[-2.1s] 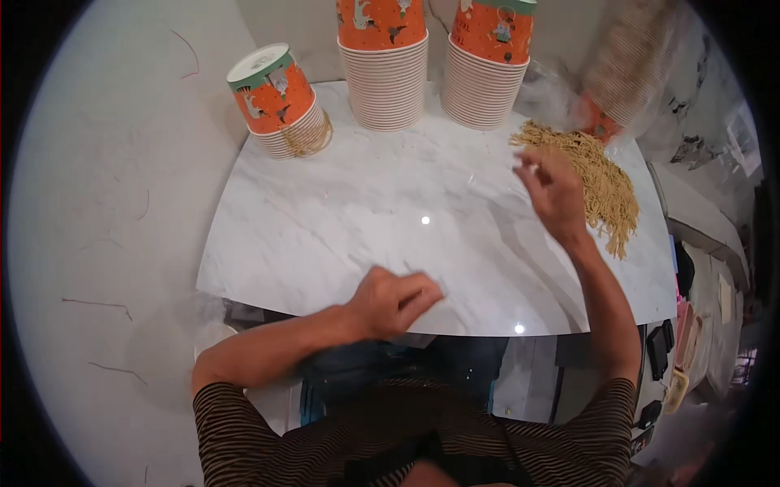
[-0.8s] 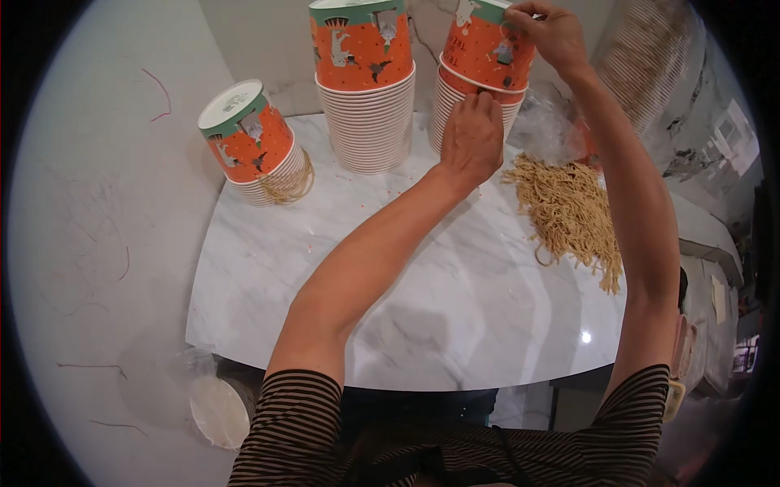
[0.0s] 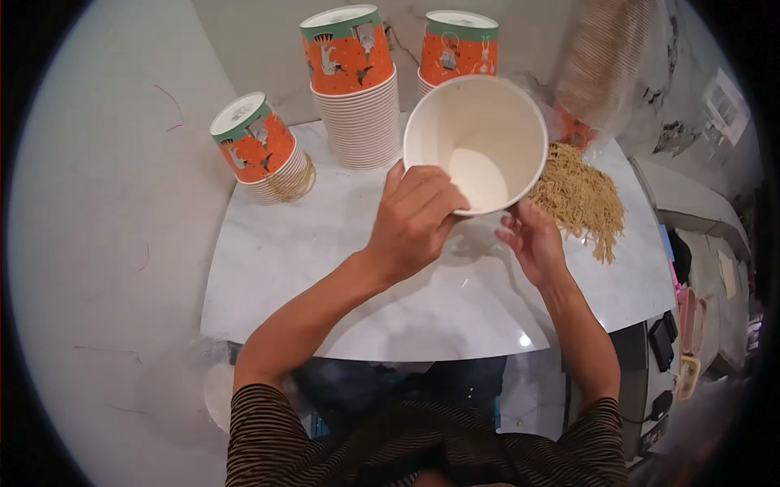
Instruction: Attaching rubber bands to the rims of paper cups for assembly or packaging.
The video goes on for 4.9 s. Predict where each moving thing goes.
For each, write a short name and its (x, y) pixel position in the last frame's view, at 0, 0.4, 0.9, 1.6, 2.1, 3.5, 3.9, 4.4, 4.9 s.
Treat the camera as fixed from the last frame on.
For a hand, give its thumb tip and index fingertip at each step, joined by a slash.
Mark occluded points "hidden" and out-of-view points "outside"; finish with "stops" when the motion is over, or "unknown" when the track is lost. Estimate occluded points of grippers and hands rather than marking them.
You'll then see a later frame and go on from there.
orange and green paper cup: (475, 146) (414, 220) (414, 223) (408, 215) stops
tan elastic string: hidden hidden hidden hidden hidden (564, 249) (488, 350) (440, 328) (470, 289)
left hand: (456, 214)/(457, 207) (368, 259)/(377, 252) (407, 273)/(411, 262) (484, 319)/(495, 307) (549, 212)/(548, 200) (562, 257)/(558, 259) (478, 321)/(469, 325) (460, 310)/(458, 316) (426, 315)/(426, 321)
right hand: (531, 197)/(518, 198) (514, 240)/(510, 226) (463, 281)/(458, 266) (546, 230)/(546, 226) (586, 192)/(584, 188) (564, 203)/(566, 176) (565, 199)/(564, 178) (471, 311)/(459, 290) (486, 279)/(487, 281)

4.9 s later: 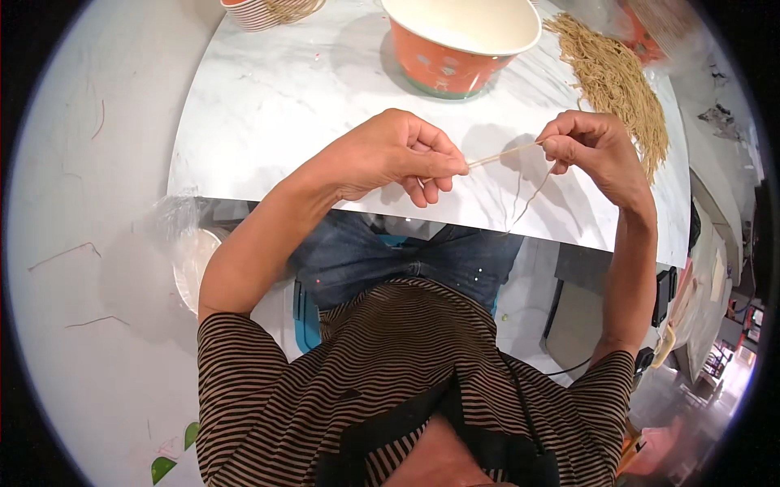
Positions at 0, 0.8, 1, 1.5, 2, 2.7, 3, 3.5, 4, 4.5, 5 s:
tan elastic string: (524, 147) (544, 123) (547, 125) (547, 127) (550, 124) (572, 124) (584, 118) (580, 122) stops
left hand: (464, 165)/(458, 175) (481, 165)/(469, 176) (477, 163)/(472, 172) (462, 157)/(466, 154) (471, 164)/(469, 162) (458, 89)/(473, 55) (461, 78)/(480, 55) (472, 95)/(490, 62) (471, 99)/(489, 64) (472, 97)/(490, 61) (489, 97)/(502, 72)
right hand: (545, 141)/(542, 145) (502, 180)/(496, 133) (489, 174)/(483, 162) (500, 169)/(494, 167) (497, 172)/(490, 163) (515, 144)/(515, 142) (520, 120)/(517, 116) (514, 116)/(514, 116) (513, 112)/(514, 114) (508, 106)/(509, 109) (510, 105)/(511, 107)

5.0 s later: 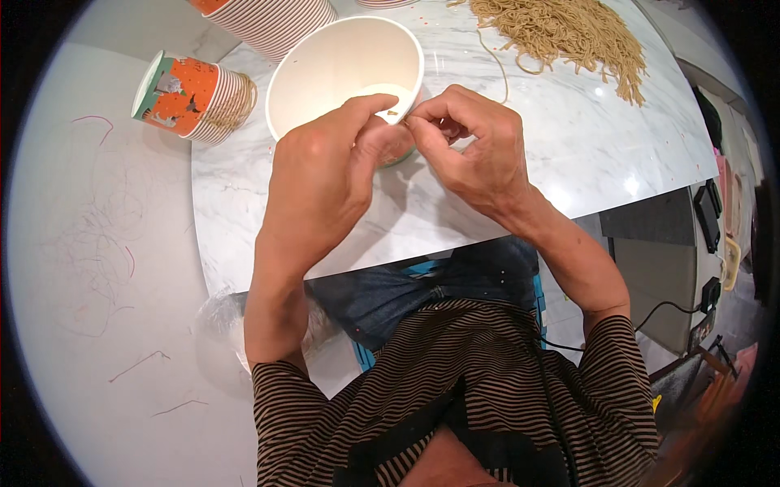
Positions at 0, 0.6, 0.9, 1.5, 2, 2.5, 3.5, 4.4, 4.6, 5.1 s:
orange and green paper cup: (347, 89) (344, 92) (340, 102) (339, 116) (337, 113) (341, 110) (347, 100) (342, 94) stops
tan elastic string: (505, 97) (505, 95) (449, 110) (419, 92) (411, 94) (419, 100) (438, 113) (430, 97) stops
left hand: (388, 133)/(388, 101) (386, 110)/(380, 115) (346, 94)/(346, 107) (291, 90)/(298, 89) (365, 100)/(368, 88) (365, 93)/(370, 88) (412, 99)/(413, 111) (412, 71)/(416, 82) (414, 68)/(417, 80) (401, 61)/(407, 69)
right hand: (420, 123)/(422, 124) (418, 123)/(420, 119) (424, 123)/(418, 96) (379, 111)/(379, 112) (388, 105)/(381, 95) (384, 114)/(380, 101) (452, 83)/(442, 86) (424, 96)/(416, 84) (431, 90)/(422, 85) (444, 99)/(442, 104)

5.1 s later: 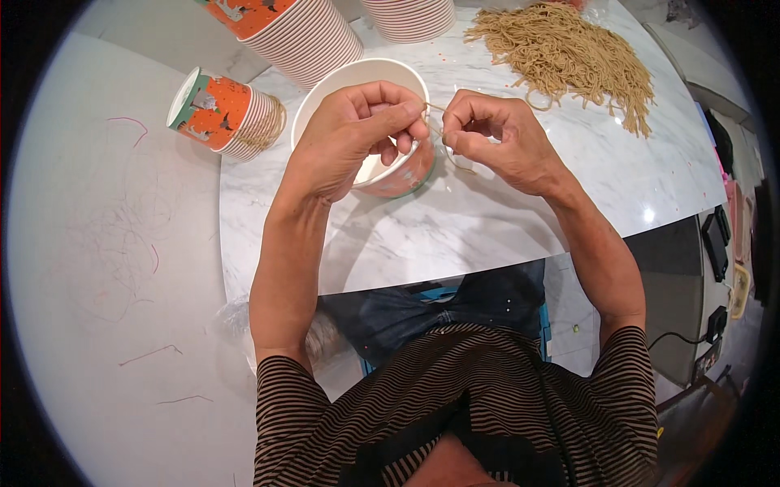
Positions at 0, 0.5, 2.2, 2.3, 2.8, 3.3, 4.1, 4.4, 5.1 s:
left hand: (414, 103)/(419, 110) (422, 125)/(431, 106) (426, 123)/(426, 124) (429, 122)/(426, 121) (432, 121)/(426, 119) (429, 118)/(425, 116) (424, 128)/(428, 128) (428, 130)/(429, 130) (431, 129)/(430, 102)
right hand: (452, 138)/(451, 142) (455, 137)/(453, 148) (444, 127)/(446, 131) (445, 131)/(445, 134) (444, 130)/(444, 132) (445, 143)/(446, 141) (447, 131)/(447, 131) (448, 131)/(446, 130) (446, 133)/(441, 129)

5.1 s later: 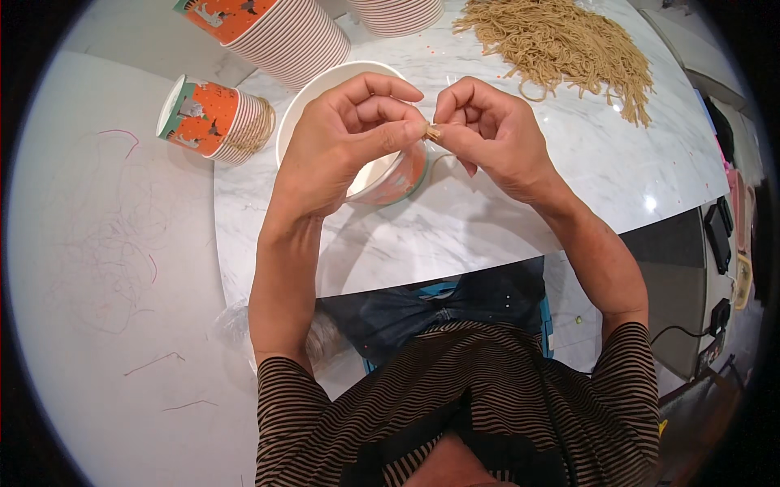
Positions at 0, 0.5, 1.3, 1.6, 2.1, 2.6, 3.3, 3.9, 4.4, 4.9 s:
left hand: (416, 128)/(415, 99) (409, 115)/(397, 94) (405, 123)/(399, 98) (409, 126)/(403, 100) (411, 124)/(402, 99) (410, 121)/(402, 97) (406, 117)/(397, 95) (394, 114)/(387, 89) (388, 113)/(385, 89) (389, 122)/(390, 104)
right hand: (433, 130)/(428, 127) (439, 135)/(426, 115) (427, 146)/(431, 118) (427, 147)/(428, 121) (437, 134)/(436, 124) (443, 123)/(435, 128) (438, 128)/(439, 130) (439, 130)/(441, 136) (443, 130)/(444, 136) (452, 118)/(451, 127)

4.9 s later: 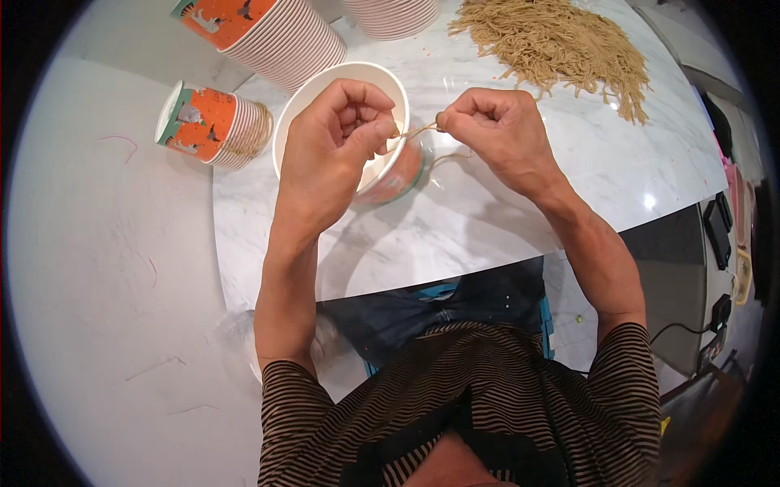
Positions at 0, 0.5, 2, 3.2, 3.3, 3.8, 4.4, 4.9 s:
orange and green paper cup: (347, 133) (349, 138) (343, 148) (349, 128) (342, 129) (367, 175) (316, 191) (358, 222)
tan elastic string: (433, 128) (443, 130) (495, 144) (485, 173) (478, 189) (467, 207) (456, 248) (357, 277)
left hand: (387, 125)/(388, 107) (386, 123)/(401, 110) (415, 169)/(410, 165) (404, 161)/(396, 143) (397, 160)/(384, 137) (379, 197)/(378, 163) (302, 218)/(305, 209) (255, 206)/(245, 195)
right hand: (450, 120)/(449, 129) (459, 122)/(450, 115) (539, 132)/(545, 129) (547, 200)/(549, 199) (532, 231)/(534, 229) (482, 236)/(483, 235) (567, 320)/(562, 322) (540, 261)/(518, 261)

